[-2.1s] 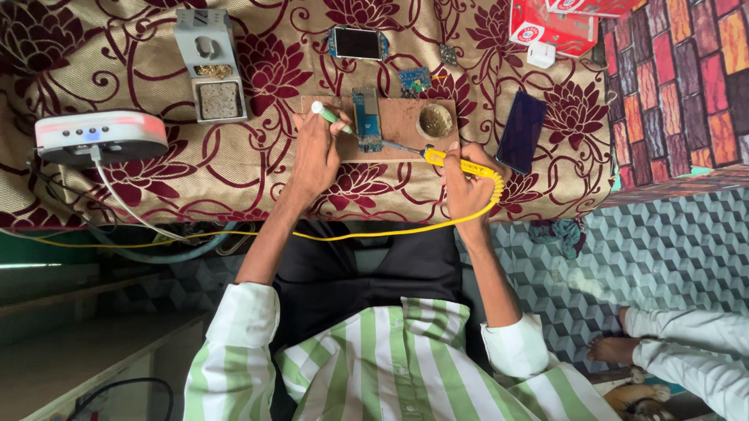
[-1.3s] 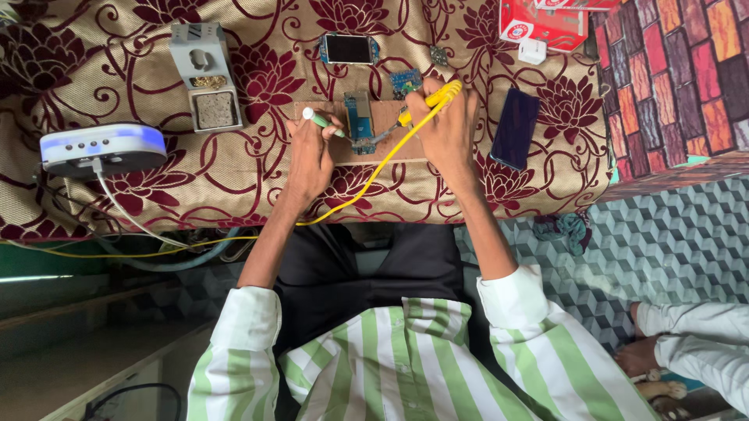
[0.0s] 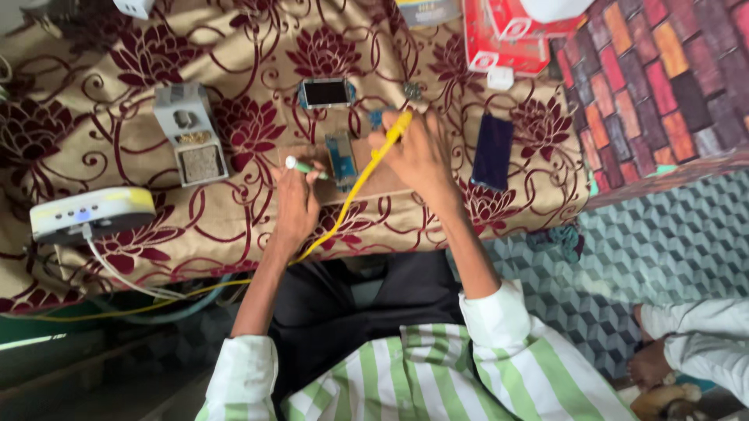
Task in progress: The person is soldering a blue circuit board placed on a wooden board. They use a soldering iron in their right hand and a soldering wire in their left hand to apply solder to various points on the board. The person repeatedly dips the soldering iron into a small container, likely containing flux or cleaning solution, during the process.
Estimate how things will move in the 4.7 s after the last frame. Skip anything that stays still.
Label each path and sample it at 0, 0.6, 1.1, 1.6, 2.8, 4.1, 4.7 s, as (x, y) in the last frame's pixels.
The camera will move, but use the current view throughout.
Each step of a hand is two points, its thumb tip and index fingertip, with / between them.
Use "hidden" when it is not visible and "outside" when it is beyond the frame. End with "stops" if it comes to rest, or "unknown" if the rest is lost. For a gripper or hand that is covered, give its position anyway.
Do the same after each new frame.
yellow soldering iron: (378, 153) (380, 150) (392, 135) (461, 204) (457, 197) (424, 203) (421, 186)
right hand: (374, 139)/(392, 121) (374, 141)/(389, 119) (372, 138)/(394, 117) (468, 216)/(473, 206) (474, 202)/(465, 207) (443, 198)/(434, 214) (441, 179)/(433, 195)

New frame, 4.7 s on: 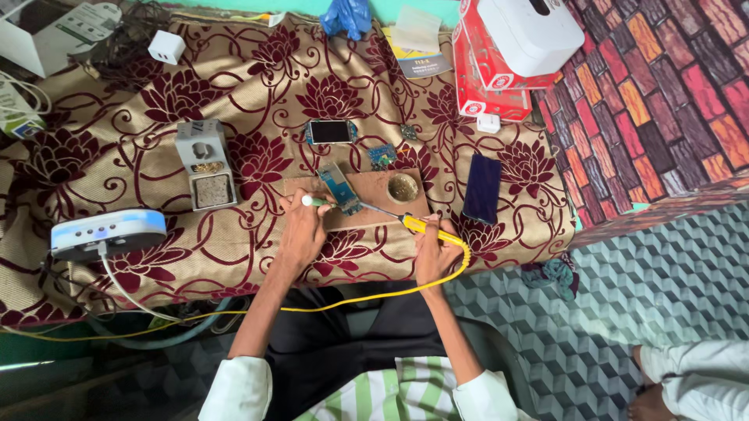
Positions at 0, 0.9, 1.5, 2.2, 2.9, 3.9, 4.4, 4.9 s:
yellow soldering iron: (413, 222) (406, 215) (385, 195) (371, 183) (373, 177) (389, 188) (397, 197) (399, 198)
green screwdriver with white cap: (317, 202) (317, 201) (314, 200) (313, 201) (322, 160) (316, 197) (314, 219) (313, 221)
long blue circuit board: (339, 188) (339, 188) (339, 188) (339, 188) (338, 188) (340, 207) (335, 209) (345, 208)
left hand: (322, 208)/(328, 203) (321, 208)/(328, 202) (320, 209)/(324, 205) (318, 203)/(324, 205) (312, 174)/(323, 164) (309, 217)/(318, 204) (309, 234)/(320, 211) (314, 234)/(323, 214)
right hand: (432, 216)/(425, 231) (422, 205)/(418, 222) (388, 181)/(403, 192) (366, 178)/(381, 172) (364, 179)/(376, 163) (378, 191)/(396, 192) (400, 181)/(401, 194) (403, 186)/(412, 200)

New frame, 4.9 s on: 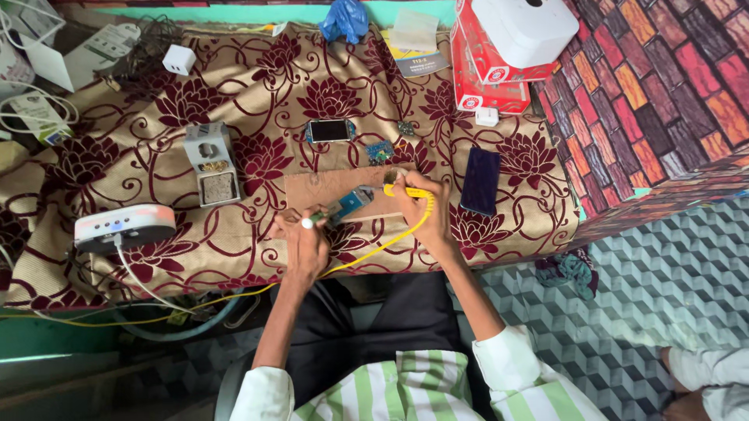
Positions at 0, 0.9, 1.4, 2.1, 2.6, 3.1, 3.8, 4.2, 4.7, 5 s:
yellow soldering iron: (392, 189) (430, 198) (447, 221) (461, 239) (477, 234) (472, 240) (448, 248) (435, 261) (437, 220) (428, 210)
green screwdriver with white cap: (316, 218) (308, 221) (310, 217) (324, 202) (352, 222) (351, 212) (298, 207) (306, 203) (312, 213) (311, 213)
left hand: (318, 230)/(325, 210) (311, 228)/(318, 220) (311, 225)/(321, 213) (322, 210)/(332, 200) (346, 231)/(363, 222) (345, 227)/(359, 207) (303, 209)/(303, 214) (310, 209)/(311, 212) (319, 215)/(320, 215) (316, 212)/(318, 215)
right hand: (396, 177)/(406, 192) (446, 200)/(438, 214) (451, 238)/(454, 224) (473, 253)/(475, 238) (487, 248)/(488, 234) (484, 256)/(484, 239) (476, 244)/(459, 249) (463, 253)/(454, 252) (467, 211)/(450, 219) (453, 196)/(438, 206)

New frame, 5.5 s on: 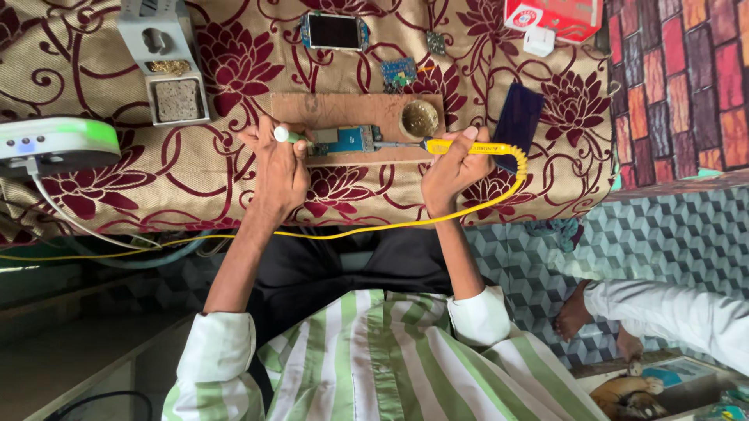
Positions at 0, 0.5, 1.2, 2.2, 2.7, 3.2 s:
yellow soldering iron: (439, 146) (437, 146) (455, 140) (467, 166) (455, 171) (462, 177)
green screwdriver with white cap: (294, 137) (292, 131) (287, 128) (279, 136) (277, 138) (281, 144)
right hand: (473, 129)/(451, 142) (467, 123)/(446, 142) (476, 141)/(465, 140) (487, 173)/(473, 164) (488, 167)/(464, 169) (490, 175)/(470, 178)

